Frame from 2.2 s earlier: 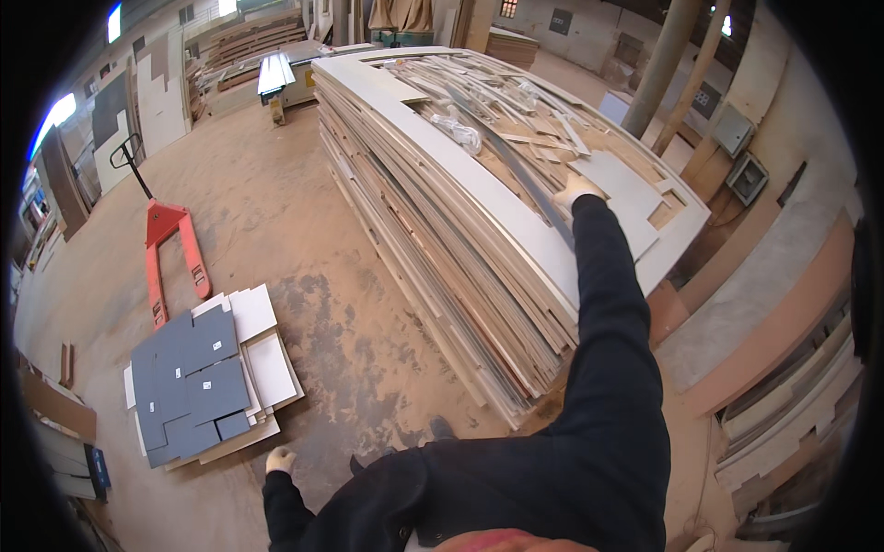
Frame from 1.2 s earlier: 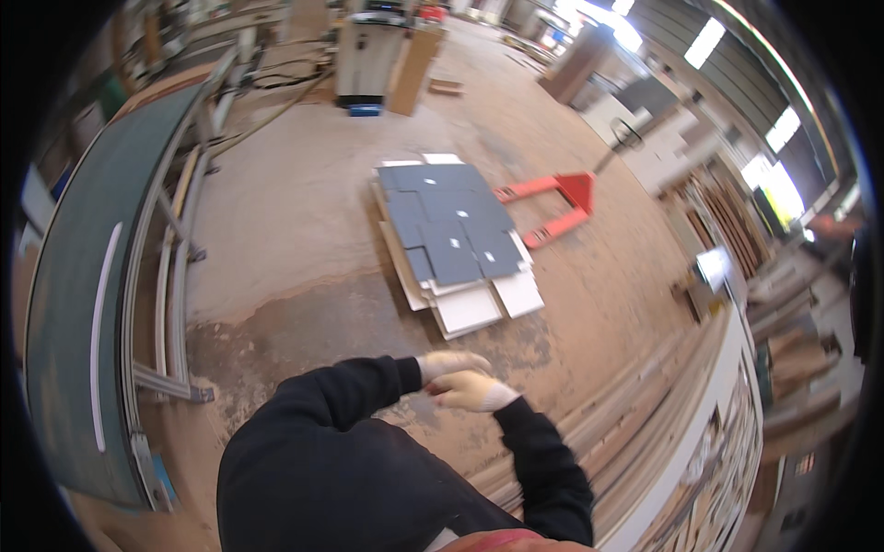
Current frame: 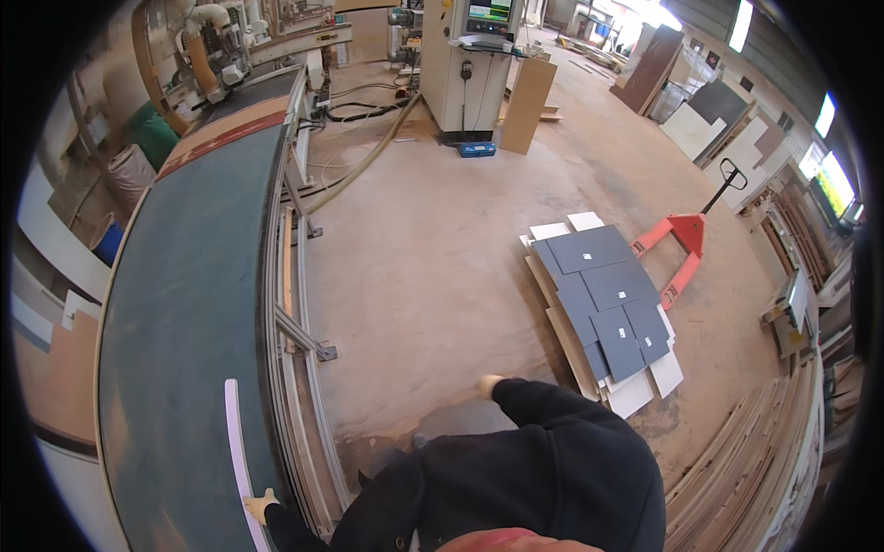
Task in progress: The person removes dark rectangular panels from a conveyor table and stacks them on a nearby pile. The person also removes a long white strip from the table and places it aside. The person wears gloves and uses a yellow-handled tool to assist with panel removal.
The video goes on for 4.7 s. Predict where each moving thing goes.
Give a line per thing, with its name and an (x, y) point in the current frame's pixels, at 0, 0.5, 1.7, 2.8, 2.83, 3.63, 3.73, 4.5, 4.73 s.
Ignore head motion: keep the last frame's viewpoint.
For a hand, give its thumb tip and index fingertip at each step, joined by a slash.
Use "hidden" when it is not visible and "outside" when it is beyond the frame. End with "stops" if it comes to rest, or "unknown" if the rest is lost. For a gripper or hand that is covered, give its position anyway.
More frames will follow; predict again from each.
long white strip: (239, 466) (227, 417) (276, 156) (257, 122) (257, 122) (257, 122) (257, 122) (242, 120) (239, 113)
yellow-handled air blow gun: (446, 7) (446, 7) (446, 7) (442, 4) (440, 4) (362, 71) (355, 71) (295, 77) (292, 74)
left hand: (269, 492)/(241, 498) (242, 443)/(231, 449) (315, 166)/(314, 170) (351, 137)/(349, 143) (351, 140)/(348, 145) (336, 85)/(337, 88) (336, 83)/(335, 87) (284, 126)/(275, 128) (275, 119)/(266, 121)
right hand: (476, 397)/(477, 393) (418, 321)/(421, 321) (418, 186)/(422, 189) (451, 23)/(453, 23) (451, 20)/(453, 20) (376, 89)/(366, 91) (368, 89)/(358, 92) (308, 96)/(309, 98) (307, 93)/(307, 95)

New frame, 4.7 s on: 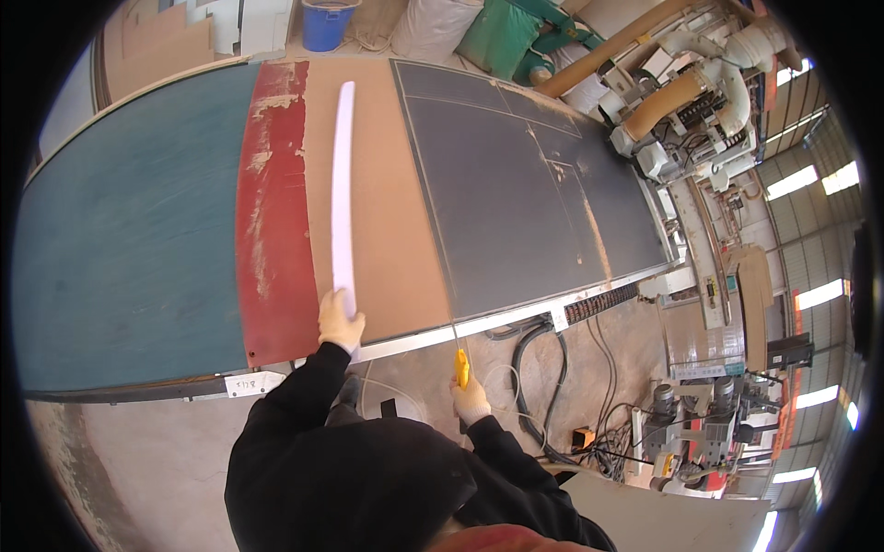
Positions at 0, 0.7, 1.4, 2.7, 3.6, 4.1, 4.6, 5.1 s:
long white strip: (341, 204) (420, 182) (429, 183) (431, 187) (426, 188) (421, 225) stops
yellow-handled air blow gun: (461, 367) (596, 338) (677, 317) (632, 256) (618, 464) outside outside outside
left hand: (358, 313)/(344, 290) (446, 302)/(444, 281) (436, 277)/(425, 264) (449, 281)/(435, 267) (440, 302)/(448, 287) (486, 371)/(487, 369) (459, 458)/(448, 462) (401, 536)/(403, 526)
right hand: (451, 384)/(453, 382) (516, 387)/(517, 387) (568, 343)/(567, 348) (542, 290)/(542, 292) (562, 460)/(565, 463) (464, 497)/(467, 488) (421, 547)/(425, 542) (405, 544)/(407, 541)

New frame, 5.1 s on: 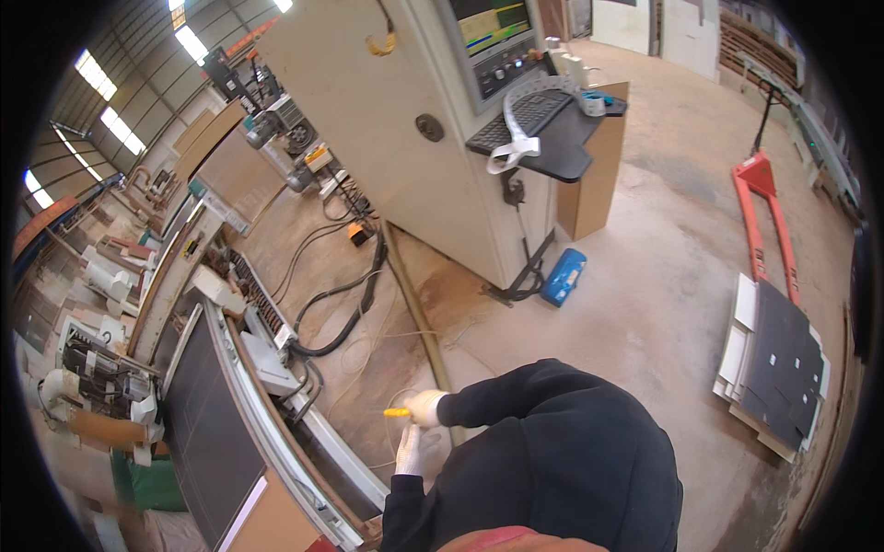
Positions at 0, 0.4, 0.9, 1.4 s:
yellow-handled air blow gun: (398, 413) (458, 431) (592, 391) (580, 377)
left hand: (408, 427)/(415, 418) (469, 426)/(451, 415) (609, 397)/(595, 389) (584, 390)/(568, 389)
right hand: (413, 418)/(416, 413) (493, 443)/(481, 433) (648, 370)/(641, 378) (678, 369)/(675, 374)

